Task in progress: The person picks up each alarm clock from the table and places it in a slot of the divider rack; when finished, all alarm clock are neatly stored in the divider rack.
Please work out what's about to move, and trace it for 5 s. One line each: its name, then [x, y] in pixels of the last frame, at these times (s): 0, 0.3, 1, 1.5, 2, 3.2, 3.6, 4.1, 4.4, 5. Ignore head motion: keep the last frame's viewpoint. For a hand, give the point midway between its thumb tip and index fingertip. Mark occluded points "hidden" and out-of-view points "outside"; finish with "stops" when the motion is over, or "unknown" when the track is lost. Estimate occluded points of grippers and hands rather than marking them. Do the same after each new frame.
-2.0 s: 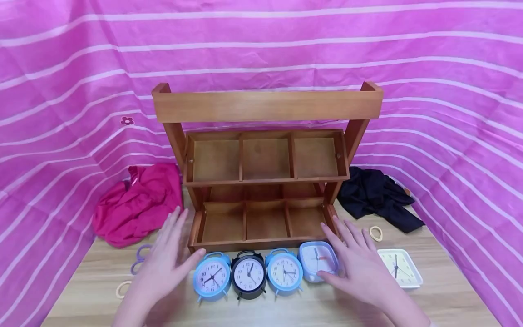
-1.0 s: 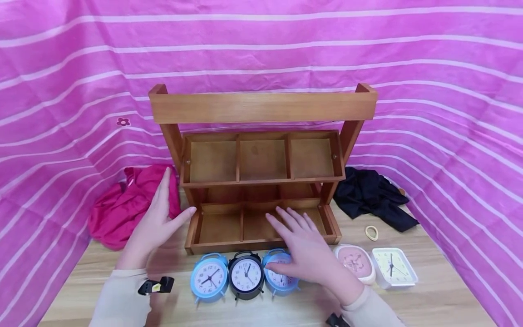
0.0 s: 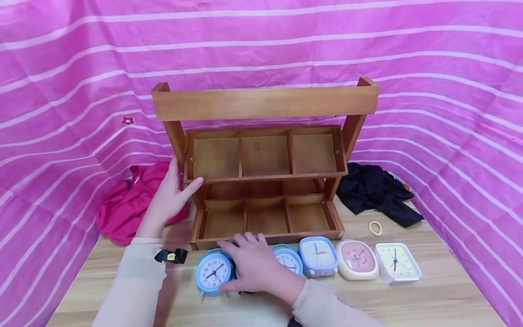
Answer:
round blue twin-bell alarm clock: [214, 272] [213, 272] [213, 272] [211, 271] [211, 262] [221, 217] [221, 219] [223, 220] [223, 221] [225, 224]
right hand: [213, 267] [208, 272] [207, 276] [206, 275] [207, 266] [217, 220] [217, 222] stops

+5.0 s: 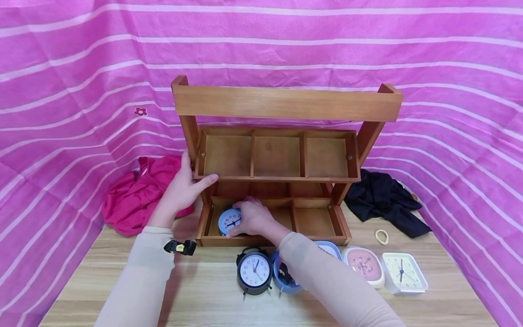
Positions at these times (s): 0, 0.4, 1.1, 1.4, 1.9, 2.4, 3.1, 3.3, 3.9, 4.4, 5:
round black twin-bell alarm clock: [255, 271] [255, 271] [255, 271] [255, 271] [255, 271] [253, 271] [254, 272] [253, 271] [253, 256] [265, 224] [271, 213]
right hand: [225, 223] [225, 221] [235, 239] [241, 259] [244, 274] [245, 276] [244, 276] [244, 275] [243, 260] [256, 227] [264, 213]

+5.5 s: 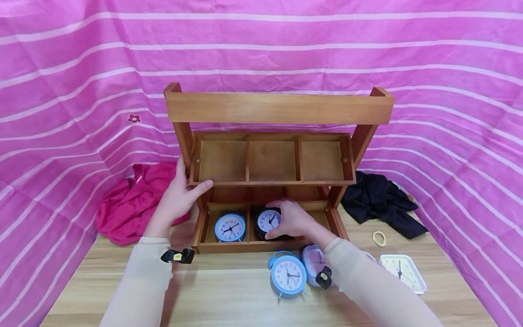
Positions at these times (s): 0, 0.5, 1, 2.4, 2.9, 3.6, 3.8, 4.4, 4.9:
right hand: [262, 223] [261, 226] [261, 227] [277, 273] [279, 278] [279, 280] [279, 281] [277, 277] [279, 272]

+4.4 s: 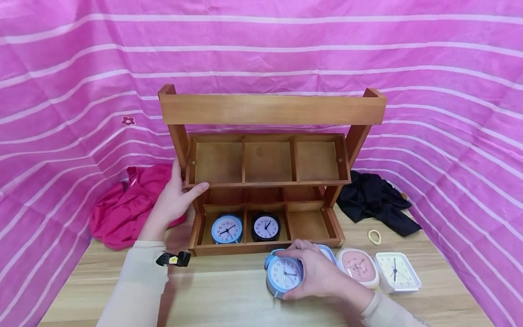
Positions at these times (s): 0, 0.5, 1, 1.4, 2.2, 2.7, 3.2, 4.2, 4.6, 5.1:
round blue twin-bell alarm clock: [284, 273] [286, 268] [292, 252] [302, 232] [309, 218] [308, 219] [307, 221] [306, 224] [306, 228] [306, 228]
right hand: [274, 278] [276, 272] [284, 256] [293, 237] [303, 221] [303, 223] [304, 224] [302, 222] [300, 230] [307, 251]

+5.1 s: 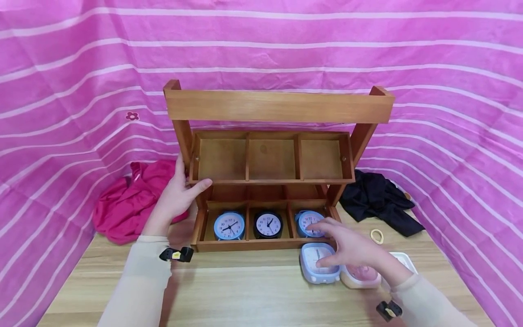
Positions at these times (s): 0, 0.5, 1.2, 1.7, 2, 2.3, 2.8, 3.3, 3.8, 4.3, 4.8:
square pale blue alarm clock: [320, 262] [318, 263] [313, 273] [300, 249] [292, 225] [279, 199] [244, 161] [226, 152] [221, 154] [219, 160] [219, 160]
right hand: [309, 249] [309, 273] [302, 282] [289, 257] [280, 235] [266, 208] [230, 168] [212, 158] [208, 161] [207, 169] [207, 168]

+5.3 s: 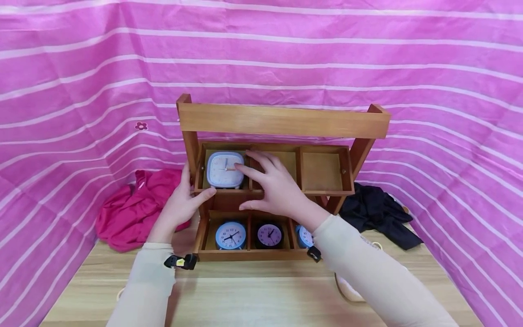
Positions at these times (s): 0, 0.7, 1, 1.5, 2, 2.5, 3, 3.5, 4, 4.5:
pink and cream alarm clock: [348, 285] [348, 285] [348, 285] [348, 285] [361, 267] [361, 267] [369, 256] [361, 218] [334, 186] [299, 171]
right hand: [233, 187] [293, 205] [322, 227] [342, 282] [349, 285] [348, 283] [351, 267] [338, 224] [313, 189] [283, 175]

